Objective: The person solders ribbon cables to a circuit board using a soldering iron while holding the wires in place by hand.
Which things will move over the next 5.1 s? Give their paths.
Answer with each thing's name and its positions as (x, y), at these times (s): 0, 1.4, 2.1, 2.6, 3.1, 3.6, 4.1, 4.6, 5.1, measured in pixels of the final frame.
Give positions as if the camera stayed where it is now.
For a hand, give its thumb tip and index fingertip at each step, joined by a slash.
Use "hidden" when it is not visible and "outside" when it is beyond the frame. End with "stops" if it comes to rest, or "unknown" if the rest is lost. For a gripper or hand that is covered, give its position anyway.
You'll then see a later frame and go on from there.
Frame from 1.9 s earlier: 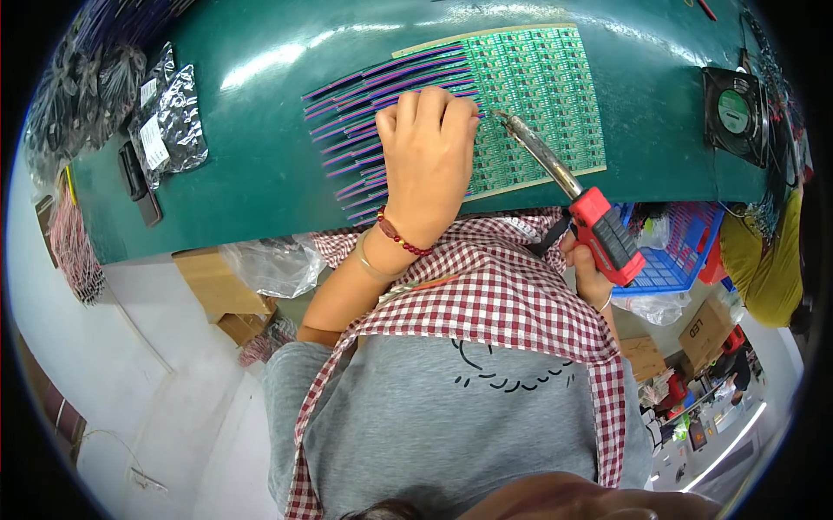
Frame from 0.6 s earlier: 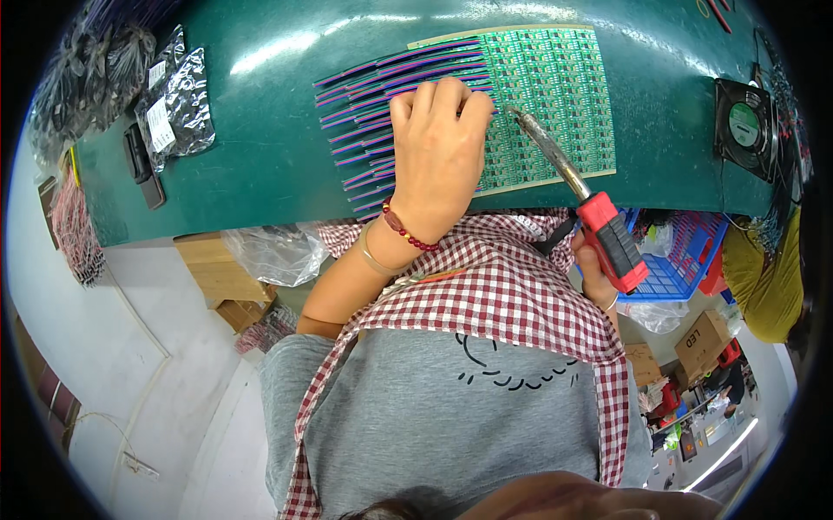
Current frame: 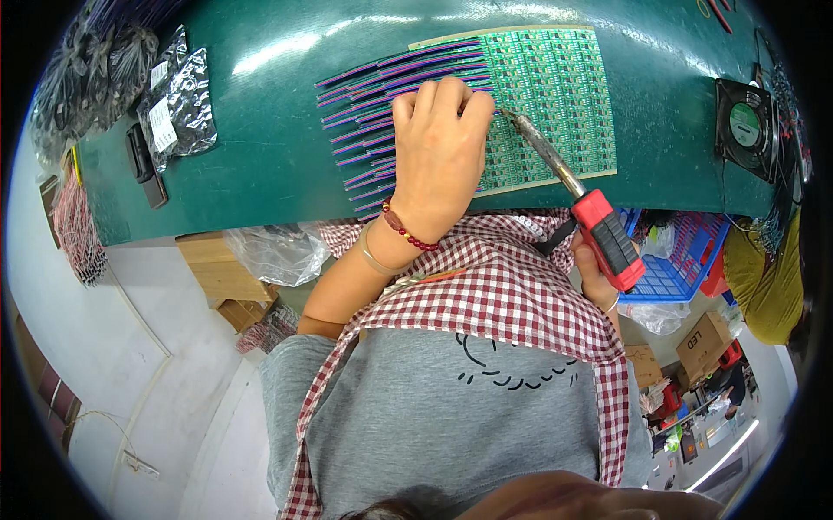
red soldering gun: (594, 211) (633, 215) (631, 200) (636, 197) (616, 195) (603, 189) (646, 190) (638, 138) (632, 128)
left hand: (483, 117)/(484, 111) (483, 106)/(482, 100) (484, 106)/(483, 100) (481, 109)/(485, 103) (479, 100)/(480, 86) (481, 99)/(476, 78) (484, 99)/(479, 77) (484, 105)/(481, 82) (487, 113)/(491, 87)
right hand: (570, 247)/(579, 230) (610, 253)/(605, 223) (615, 237)/(605, 212) (619, 234)/(611, 207) (604, 236)/(592, 211) (590, 231)/(581, 207) (628, 234)/(614, 194) (577, 184)/(594, 146) (578, 172)/(591, 137)

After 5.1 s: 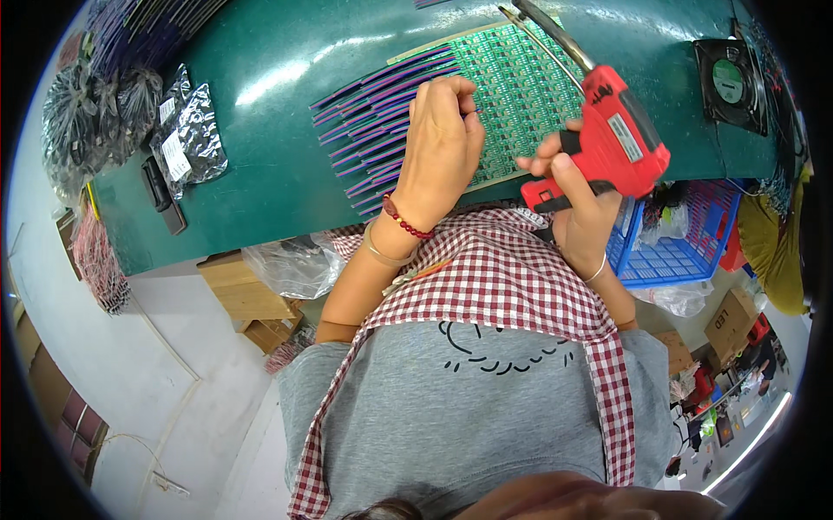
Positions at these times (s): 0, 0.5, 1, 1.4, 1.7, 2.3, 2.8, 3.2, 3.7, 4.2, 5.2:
red soldering gun: (607, 104) (608, 183) (599, 182) (596, 181) (595, 181) (626, 171) (630, 172) (633, 172) (629, 172) (602, 181) (589, 178)
left hand: (469, 114)/(466, 89) (466, 102)/(457, 77) (465, 102)/(455, 75) (465, 101)/(454, 77) (466, 102)/(454, 78) (463, 104)/(452, 82) (466, 111)/(469, 80) (467, 113)/(468, 98) (468, 113)/(461, 90) (469, 108)/(455, 82) (460, 102)/(446, 78)
right hand: (560, 156)/(569, 120) (586, 228)/(584, 196) (577, 228)/(576, 197) (574, 228)/(573, 195) (575, 226)/(572, 196) (597, 212)/(596, 180) (600, 212)/(601, 179) (604, 212)/(604, 180) (601, 215)/(601, 179) (581, 227)/(578, 193) (569, 226)/(567, 194)

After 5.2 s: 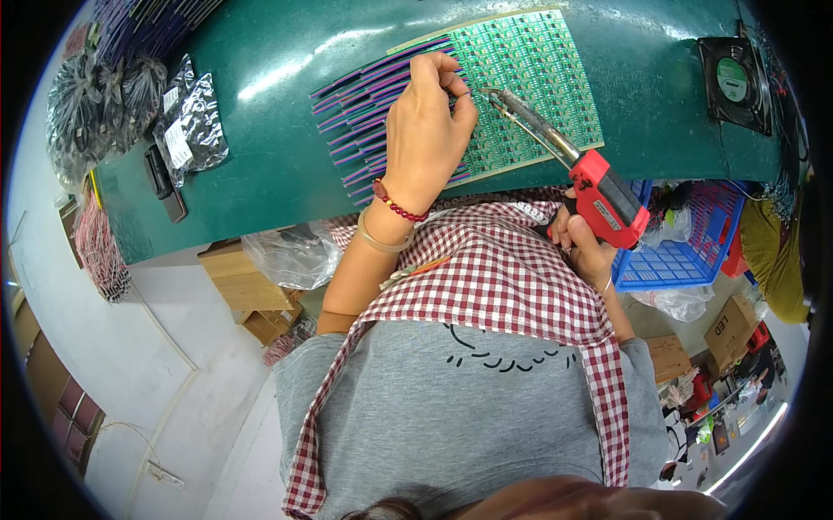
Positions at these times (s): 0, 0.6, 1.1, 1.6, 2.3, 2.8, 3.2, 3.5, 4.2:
red soldering gun: (590, 173) (586, 173) (589, 172) (592, 170) (585, 171) (585, 170) (587, 170) (600, 168) (793, 215)
left hand: (460, 93)/(446, 69) (459, 94)/(444, 71) (459, 92)/(444, 69) (457, 90)/(443, 69) (456, 89)/(442, 71) (458, 89)/(441, 70) (458, 91)/(444, 72) (459, 89)/(442, 72) (448, 100)/(440, 87)

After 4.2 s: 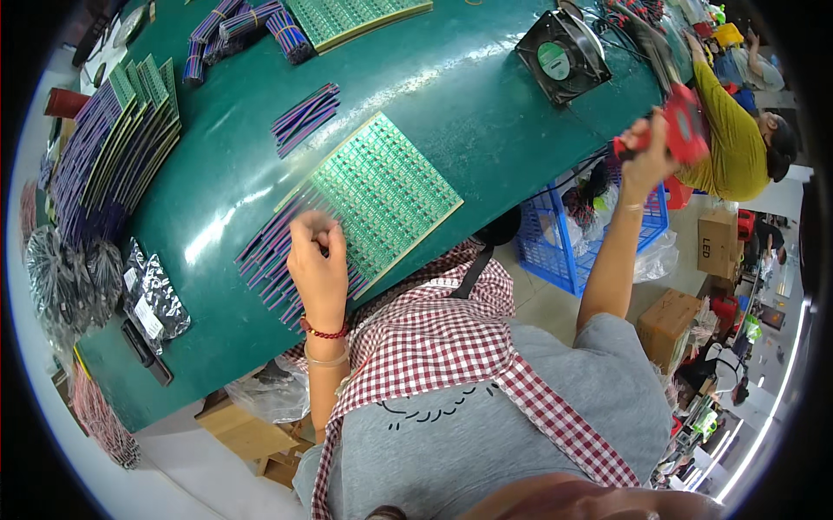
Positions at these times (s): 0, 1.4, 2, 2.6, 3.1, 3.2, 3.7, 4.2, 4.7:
red soldering gun: (678, 113) (605, 129) (587, 131) (574, 133) (563, 138) (560, 138) (549, 155) (501, 198) (479, 215)
left hand: (334, 225)/(324, 219) (333, 217)/(329, 214) (339, 220)/(337, 214) (345, 220)/(341, 220) (350, 222)/(347, 223) (351, 221)/(347, 223) (345, 228)/(339, 226) (347, 232)/(348, 225) (340, 233)/(346, 222)
right hand: (661, 120)/(653, 113) (590, 165)/(572, 138) (576, 172)/(553, 145) (561, 176)/(539, 148) (551, 182)/(530, 153) (549, 184)/(528, 155) (536, 199)/(519, 172) (501, 247)/(487, 222) (484, 262)/(470, 238)

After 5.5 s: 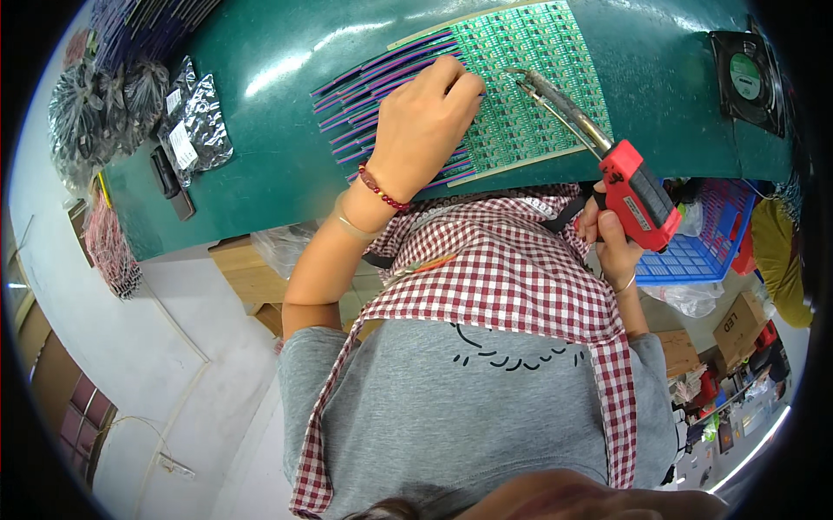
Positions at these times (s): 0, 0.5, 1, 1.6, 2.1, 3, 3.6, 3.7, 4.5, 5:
red soldering gun: (622, 165) (631, 161) (633, 149) (634, 144) (635, 150) (594, 177) (587, 178) (590, 179) (598, 180) (595, 185)
left hand: (471, 98)/(472, 90) (469, 90)/(467, 85) (468, 93)/(466, 86) (470, 93)/(471, 83) (456, 111)/(472, 100) stops
right hand: (601, 215)/(596, 180) (609, 210)/(603, 173) (610, 201)/(601, 165) (609, 193)/(602, 159) (616, 199)/(606, 166) (577, 225)/(574, 204) (573, 222)/(573, 208) (575, 221)/(576, 207) stops

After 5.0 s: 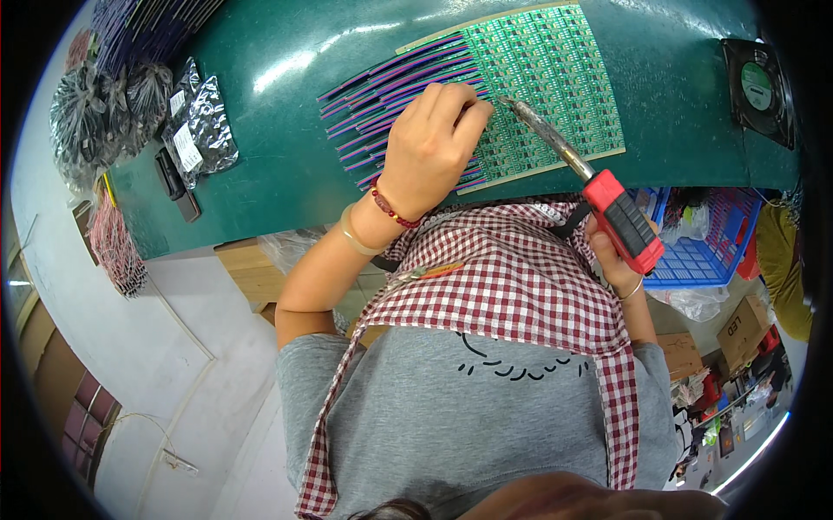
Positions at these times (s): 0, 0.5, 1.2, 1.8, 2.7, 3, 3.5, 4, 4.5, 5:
red soldering gun: (604, 191) (603, 189) (596, 191) (657, 212) hidden (773, 86) hidden hidden (795, 267) (658, 192)
right hand: (587, 231)/(589, 213) (586, 230)/(589, 216) (585, 232)/(595, 201) (625, 227)/(638, 212) (769, 100)/(777, 100) (770, 106)/(776, 103) (762, 87)/(772, 83) unknown

